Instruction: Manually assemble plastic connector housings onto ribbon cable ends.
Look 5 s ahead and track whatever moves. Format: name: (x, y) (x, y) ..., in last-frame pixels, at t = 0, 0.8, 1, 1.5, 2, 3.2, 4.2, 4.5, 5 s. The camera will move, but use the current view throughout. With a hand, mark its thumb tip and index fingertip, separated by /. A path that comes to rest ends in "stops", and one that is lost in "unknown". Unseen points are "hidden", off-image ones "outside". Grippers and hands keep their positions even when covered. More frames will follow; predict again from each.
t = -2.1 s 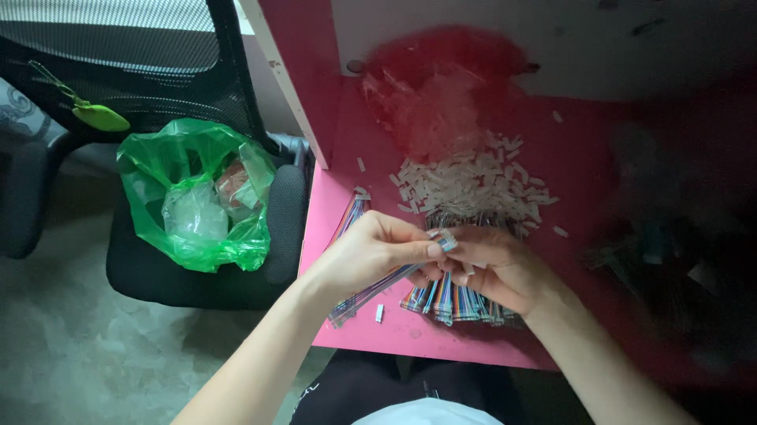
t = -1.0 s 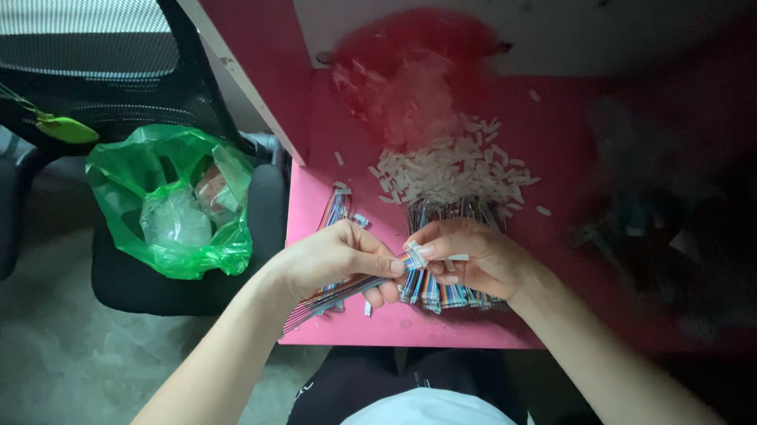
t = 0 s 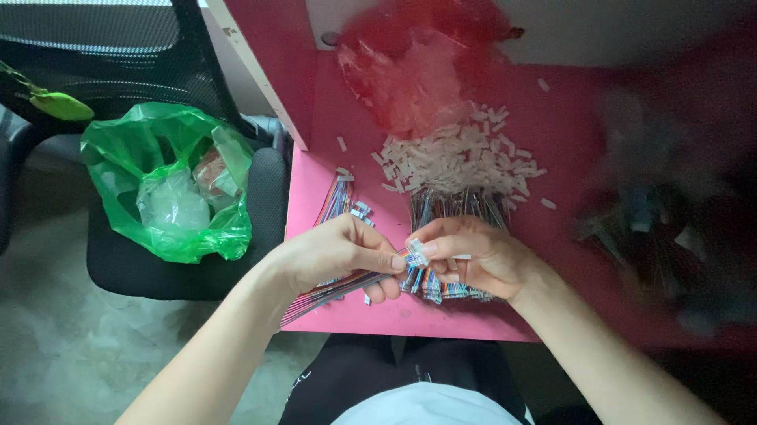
rainbow ribbon cable: (347, 286) (346, 291) (346, 292) (345, 294) (344, 294) (349, 305) (345, 310) (347, 303) (384, 265)
white connector housing: (415, 247) (419, 261) (420, 263) (414, 256) (417, 262) (415, 263) (407, 278) (402, 274) (405, 256)
handful of white connector housings: (461, 257) (456, 252) (455, 251) (451, 247) (450, 250) (453, 253) (443, 267) (434, 265) (439, 255)
left hand: (401, 264)/(400, 280) (398, 273)/(401, 289) (399, 275)/(400, 292) (399, 273)/(400, 290) (399, 274)/(399, 288) (407, 283)/(401, 298) (401, 284)/(393, 301) (397, 282)/(385, 295) (399, 272)/(391, 284)
right hand: (430, 249)/(416, 245) (430, 260)/(417, 259) (432, 261)/(418, 261) (427, 260)/(416, 257) (428, 262)/(418, 259) (422, 265)/(415, 264) (410, 279)/(409, 280) (405, 280)/(403, 278) (409, 265)/(404, 263)

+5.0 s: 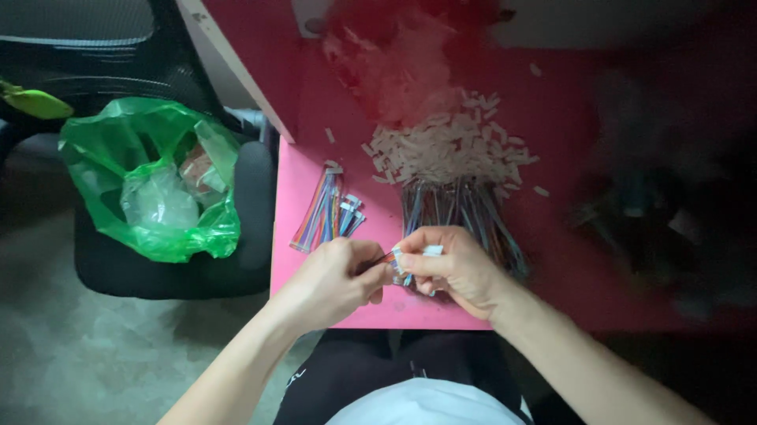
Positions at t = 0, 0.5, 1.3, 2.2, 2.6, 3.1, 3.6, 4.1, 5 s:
rainbow ribbon cable: (376, 262) (378, 262) (373, 264) (375, 261) (376, 262) (377, 262) (362, 264) (332, 225) (334, 229)
white connector housing: (397, 253) (408, 243) (407, 247) (406, 248) (408, 247) (407, 248) (406, 245) (340, 184) (360, 180)
handful of white connector housings: (433, 250) (444, 257) (445, 252) (444, 254) (446, 253) (444, 253) (444, 251) (470, 248) (513, 301)
left hand: (391, 270)/(384, 282) (410, 299)/(410, 278) (401, 292)/(384, 305) (393, 278)/(387, 286) (398, 287)/(379, 299) (400, 290)/(382, 301) (399, 273)/(395, 269) (343, 225)/(340, 210) (420, 255)/(428, 264)
right hand: (402, 262)/(397, 260) (419, 244)/(411, 241) (420, 245)/(409, 243) (420, 250)/(409, 247) (420, 246)/(410, 246) (418, 248)/(408, 246) (418, 245)/(406, 244) (455, 221)/(440, 219) (477, 274)/(470, 292)

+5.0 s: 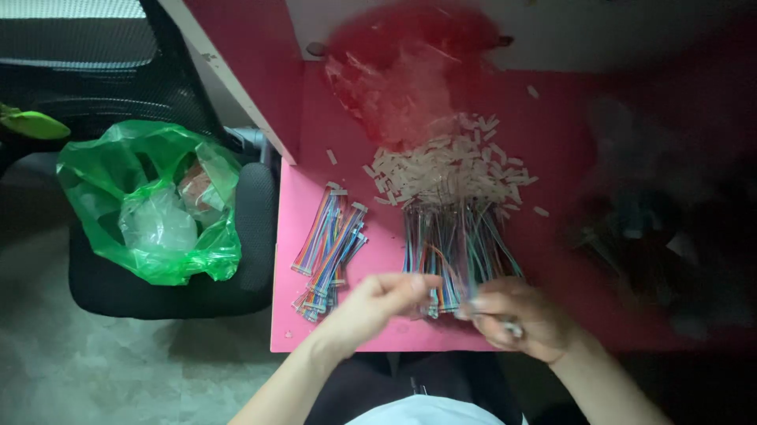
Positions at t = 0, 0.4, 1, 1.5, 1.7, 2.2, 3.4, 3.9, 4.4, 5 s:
rainbow ribbon cable: (464, 257) (450, 264) (404, 243) (411, 244) (401, 241) (393, 275) (397, 350) (392, 341) stops
handful of white connector housings: (512, 328) (515, 336) (475, 306) (472, 305) (472, 306) (464, 331) (472, 307) (476, 292) (480, 278) (463, 298)
left hand: (420, 281)/(427, 288) (397, 247)/(438, 266) (425, 270)/(434, 264) (423, 283)/(437, 291) (416, 271)/(434, 273) (377, 219)/(394, 221) (424, 298)/(435, 298) (419, 291)/(432, 288) (418, 288)/(430, 291) (414, 286)/(424, 294)
right hand: (476, 300)/(469, 318) (468, 305)/(475, 321) (434, 307)/(447, 320) (434, 300)/(450, 315) (430, 307)/(445, 320) (425, 328)/(434, 343) (438, 252)/(417, 291) (442, 254)/(441, 284) (429, 262)/(416, 267) (423, 249)/(411, 286)

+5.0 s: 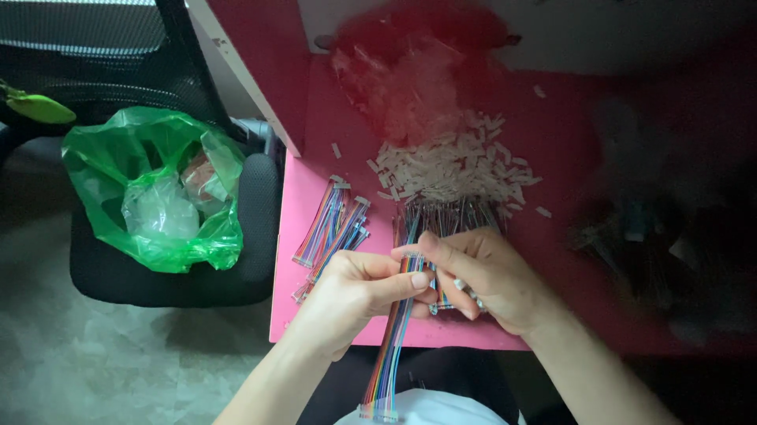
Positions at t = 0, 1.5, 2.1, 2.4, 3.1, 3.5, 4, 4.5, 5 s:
rainbow ribbon cable: (394, 336) (366, 327) (372, 351) (363, 357) (353, 350) stops
white connector housing: hidden (427, 262) (412, 297) (424, 301) (429, 304) (425, 304) (428, 308) (425, 305) (421, 303)
handful of white connector housings: (468, 292) (449, 292) (455, 325) (459, 323) (471, 319) (475, 322) (475, 322) (476, 322) (469, 296)
left hand: (419, 278)/(429, 286) (397, 274)/(410, 278) (417, 312)/(431, 320) (417, 321)/(425, 333) (412, 318)/(418, 334) (410, 313)/(413, 329) (410, 319)/(413, 336) stops
right hand: (430, 242)/(416, 279) (443, 265)/(414, 251) (427, 293)/(411, 295) (437, 302)/(422, 306) (438, 301)/(417, 302) (435, 300)/(417, 298) (435, 305)/(417, 303) (434, 302)/(419, 303) (426, 308)/(417, 309)

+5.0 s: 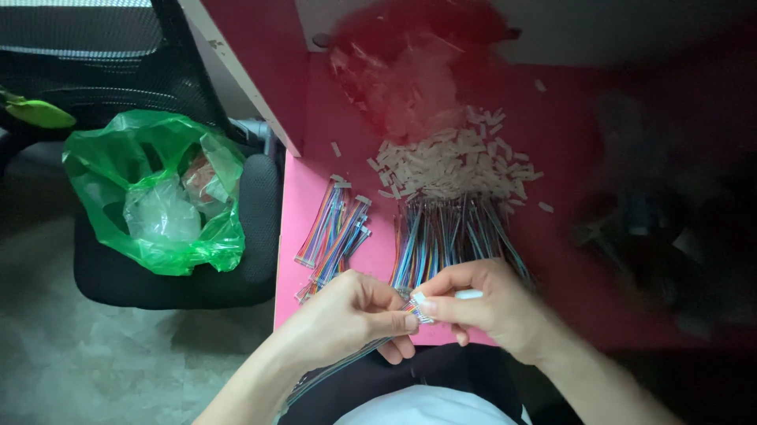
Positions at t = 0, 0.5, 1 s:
rainbow ribbon cable: (354, 354) (356, 352) (368, 343)

